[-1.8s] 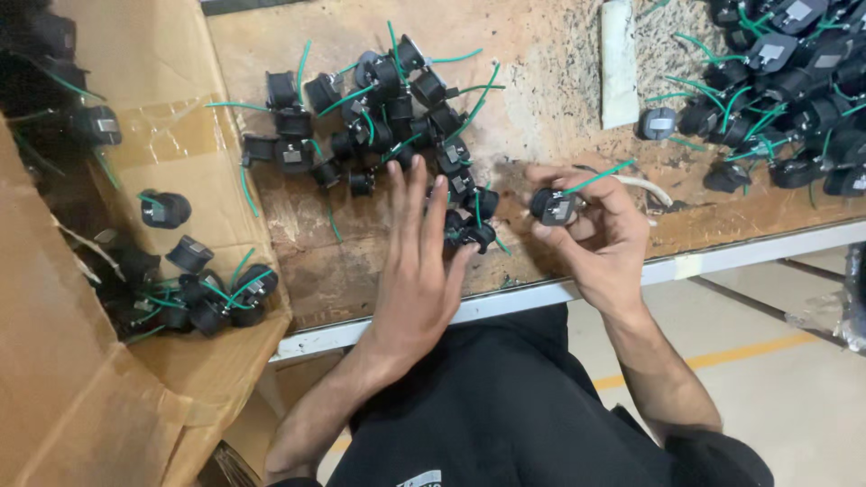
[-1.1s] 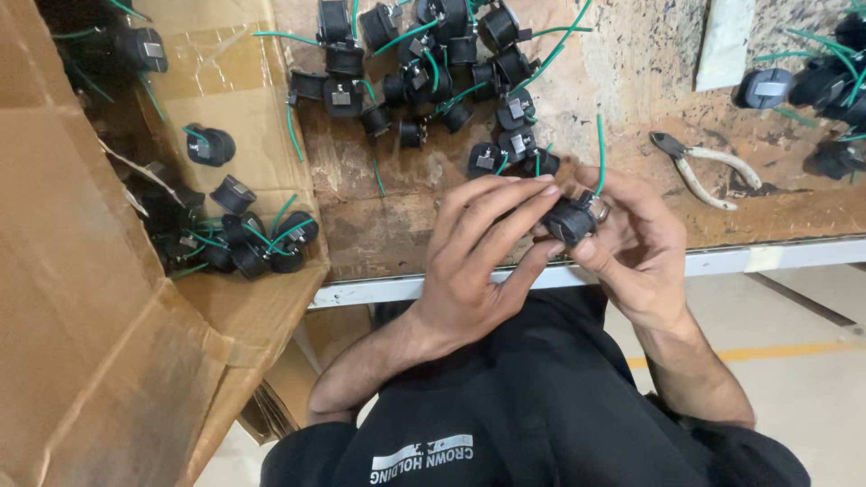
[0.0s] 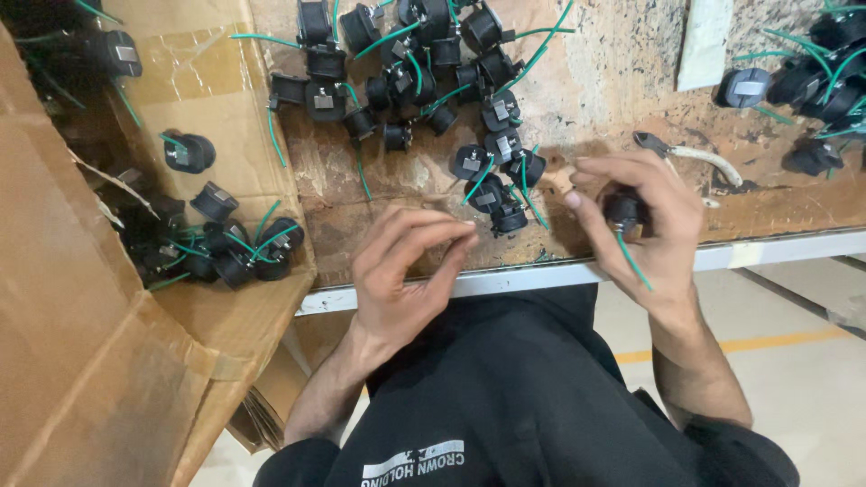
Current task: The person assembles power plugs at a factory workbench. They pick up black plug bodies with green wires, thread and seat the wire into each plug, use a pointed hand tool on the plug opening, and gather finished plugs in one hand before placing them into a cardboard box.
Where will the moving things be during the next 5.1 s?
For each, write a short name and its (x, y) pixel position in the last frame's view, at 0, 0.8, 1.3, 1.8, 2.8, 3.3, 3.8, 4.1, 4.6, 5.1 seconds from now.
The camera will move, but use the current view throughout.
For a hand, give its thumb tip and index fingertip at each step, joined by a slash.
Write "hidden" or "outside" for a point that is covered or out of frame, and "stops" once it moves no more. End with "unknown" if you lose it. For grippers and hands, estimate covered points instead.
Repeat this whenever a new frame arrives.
black plug with green wire: (622, 210) hidden hidden (591, 238) hidden hidden (600, 227) (593, 235) (576, 235) (595, 228)
black plug with green wire: (526, 168) (574, 246) (559, 255) (539, 243) (596, 246) hidden hidden hidden hidden hidden
black plug with green wire: (507, 218) (507, 218) (507, 218) (507, 218) (507, 218) (507, 218) (578, 210) (562, 232) (535, 235) (557, 220)
left hand: (468, 239)/(464, 225) (558, 280)/(544, 216) (544, 279)/(540, 218) (532, 263)/(524, 222) (462, 229)/(481, 219) (449, 221)/(471, 216) (477, 239)/(487, 237) (512, 248)/(515, 210) (509, 255)/(533, 239) (464, 209)/(454, 185)
right hand: (570, 196)/(586, 167) (571, 250)/(603, 245) (551, 267)/(586, 259) (541, 253)/(559, 213) (612, 276)/(570, 240) (502, 247)/(527, 199) (563, 239)/(576, 178) (548, 269)/(589, 207) (533, 280)/(547, 219) (546, 250)/(569, 206)

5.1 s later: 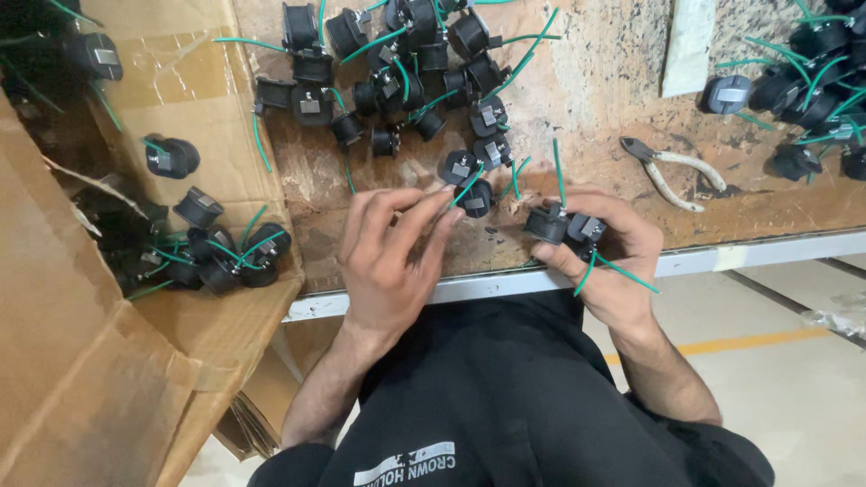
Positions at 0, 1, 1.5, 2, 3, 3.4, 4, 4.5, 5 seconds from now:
black plug with green wire: (585, 233) (590, 251) (579, 256) (578, 253) (588, 246) (583, 251) (584, 254) (603, 265) (567, 253)
black plug with green wire: (459, 168) (496, 256) (530, 250) (523, 241) (547, 232) (542, 233) (548, 236) (574, 252) hidden
black plug with green wire: (475, 198) (475, 198) (475, 198) (475, 198) (475, 198) (475, 198) (475, 198) (504, 230) (514, 241)
left hand: (454, 214)/(443, 190) (414, 199)/(430, 196) (505, 256)/(480, 175) (528, 272)/(510, 216) (521, 252)/(519, 218) (520, 254)/(514, 232) (528, 257)/(520, 237) (510, 259)/(484, 222) (523, 264)/(525, 214)
right hand: (536, 254)/(559, 210) (563, 271)/(560, 237) (524, 270)/(545, 227) (536, 266)/(547, 227) (538, 259)/(561, 210) (535, 259)/(550, 212) (544, 266)/(546, 209) (555, 294)/(581, 273) (526, 274)/(542, 226)

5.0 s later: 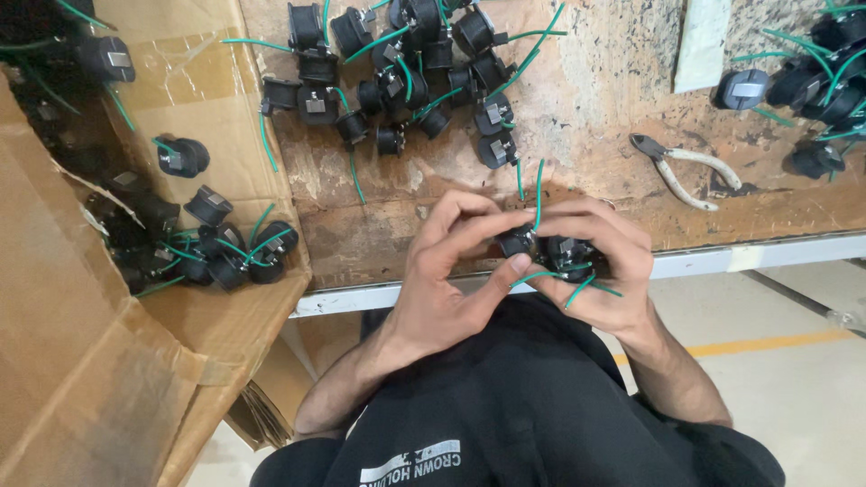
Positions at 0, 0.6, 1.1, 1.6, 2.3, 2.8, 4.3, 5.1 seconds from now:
black plug with green wire: (571, 253) (569, 257) (574, 246) (574, 280) (575, 281) (610, 286) (595, 271) (585, 281)
black plug with green wire: (517, 241) (520, 244) (538, 241) (554, 244) (551, 256) (610, 244) hidden hidden
black plug with green wire: (497, 149) (497, 149) (497, 149) (497, 149) (497, 149) (497, 149) (551, 247) (555, 253)
left hand: (525, 264)/(527, 214) (539, 274)/(525, 215) (524, 261)/(522, 227) (542, 267)/(541, 226) (541, 280)/(540, 226) (509, 219)/(502, 169) (519, 251)/(517, 224) (557, 276)/(539, 217)
right hand: (530, 274)/(546, 225) (533, 273)/(541, 224) (544, 265)/(551, 206) (584, 256)/(554, 228) (573, 276)/(542, 249) (625, 306)/(599, 225) (534, 270)/(581, 232) (609, 262)/(555, 229)

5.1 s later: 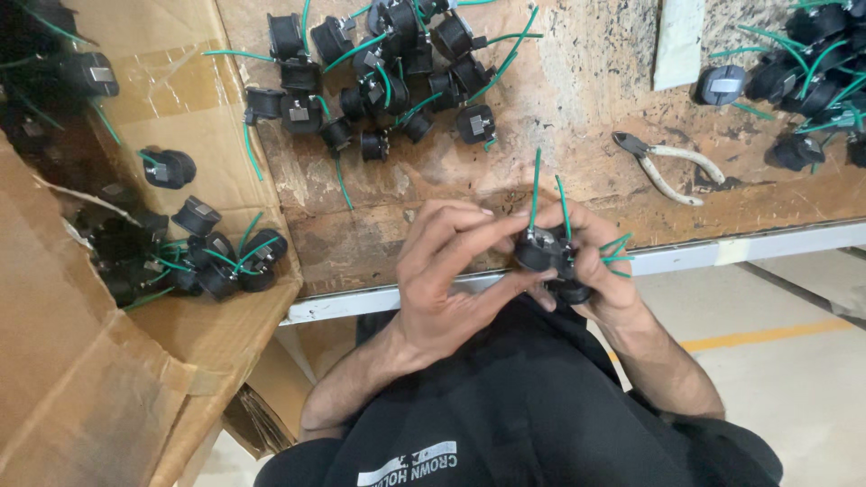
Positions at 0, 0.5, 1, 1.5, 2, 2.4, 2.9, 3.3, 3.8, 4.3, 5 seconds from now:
black plug with green wire: (571, 277) (644, 237) hidden hidden hidden hidden hidden hidden hidden hidden hidden
black plug with green wire: (539, 250) (513, 257) (510, 239) (508, 237) (517, 229) (508, 227) (507, 225) (506, 222) (527, 229) hidden hidden
white glue tube with pointed nozzle: (679, 42) (679, 42) (679, 42) outside (717, 149) (669, 209) (667, 210) (664, 212) (676, 62) stops
black plug with green wire: (475, 124) (475, 124) (475, 124) (475, 124) (475, 124) (475, 124) (475, 124) (475, 124) (475, 124) (475, 124) (568, 172)
left hand: (542, 273)/(520, 215) (519, 277)/(496, 228) (520, 263)/(497, 211) (520, 260)/(496, 207) (529, 256)/(503, 194) (526, 255)/(499, 192) (525, 256)/(501, 192) (526, 253)/(502, 190) (538, 261)/(531, 202) (516, 225)/(512, 194) (466, 197)/(477, 154)
right hand: (593, 258)/(541, 227) (590, 252)/(613, 223) outside (671, 54)/(707, 38) (783, 180)/(754, 163) (739, 214)/(707, 218) (727, 213)/(705, 213) (731, 212)/(709, 215) (668, 166)/(675, 134) outside (592, 165)/(610, 124)

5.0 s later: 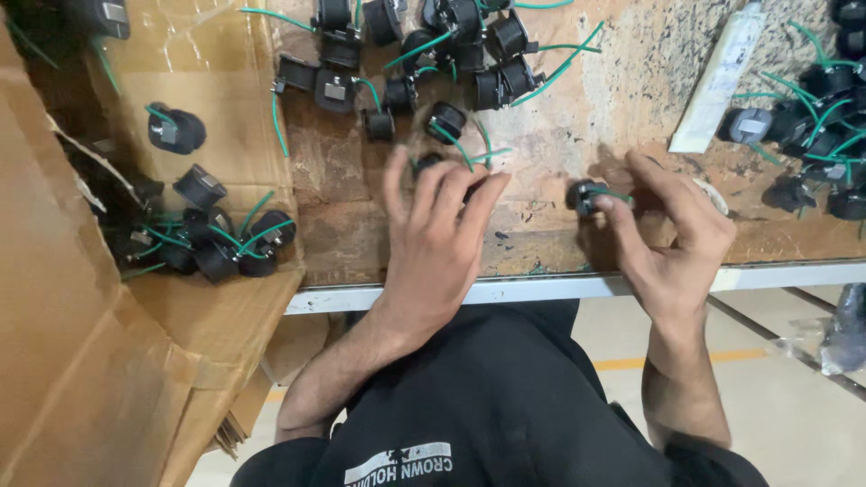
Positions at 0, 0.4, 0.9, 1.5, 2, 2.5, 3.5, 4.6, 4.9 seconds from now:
black plug with green wire: (587, 198) (581, 224) (564, 246) (572, 260) (570, 260) (579, 229) (598, 227) (600, 257) (602, 254)
black plug with green wire: (476, 189) (473, 208) (505, 242) (516, 248) (517, 247) (512, 243) (509, 239) (562, 247) (570, 246)
black plug with green wire: (430, 169) (452, 192) stops
black plug with green wire: (445, 122) (448, 139) stops
left hand: (479, 209)/(499, 168) (458, 227)/(479, 188) (506, 259)/(491, 213) (518, 267)/(513, 218) (521, 268)/(515, 217) (517, 264)/(508, 213) (511, 263)/(507, 209) (528, 264)/(541, 223) (535, 270)/(549, 231)
right hand: (606, 193)/(630, 157) (566, 240)/(585, 201) (533, 266)/(567, 210) (533, 258)/(574, 210) (530, 259)/(570, 213) (571, 250)/(579, 203) (596, 257)/(606, 192) (538, 264)/(576, 230) (542, 260)/(586, 230)

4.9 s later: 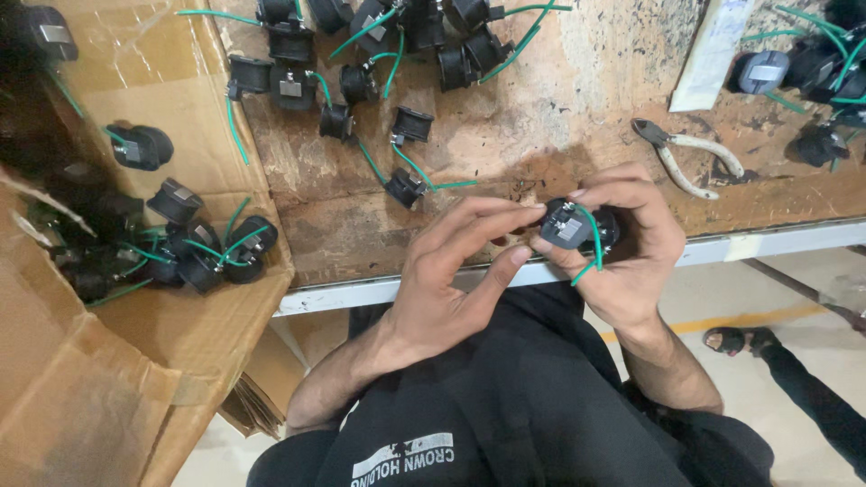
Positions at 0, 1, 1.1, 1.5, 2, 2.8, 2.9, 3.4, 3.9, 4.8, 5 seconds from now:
black plug with green wire: (601, 230) (573, 251) (573, 245) (572, 242) (574, 241) (575, 243) (571, 244) (568, 260) (570, 256) (597, 226) (608, 226)
black plug with green wire: (564, 225) (530, 232) (523, 232) (533, 225) (536, 226) (544, 222) (542, 217) (545, 234) (566, 224) hidden hidden
black plug with green wire: (405, 188) (405, 188) (405, 188) (405, 188) (405, 188) (405, 188) (405, 188) (405, 188) (405, 188) (516, 249) (524, 239)
left hand: (526, 254)/(536, 212) (528, 256)/(513, 208) (524, 252)/(508, 210) (522, 251)/(511, 210) (513, 236)/(519, 218) (529, 254)/(518, 210) (530, 249)/(523, 212) (519, 244)/(522, 218) (432, 219)/(413, 172) (529, 276)/(527, 212) (539, 265)/(532, 206)
right hand: (538, 241)/(583, 204) (554, 256)/(550, 201) (545, 253)/(547, 197) (545, 257)/(533, 207) (524, 257)/(539, 199) (535, 250)/(549, 184) (535, 246)/(546, 180) (535, 271)/(541, 181) (590, 242)/(553, 195) (554, 223)/(576, 217) (567, 223)/(587, 217)

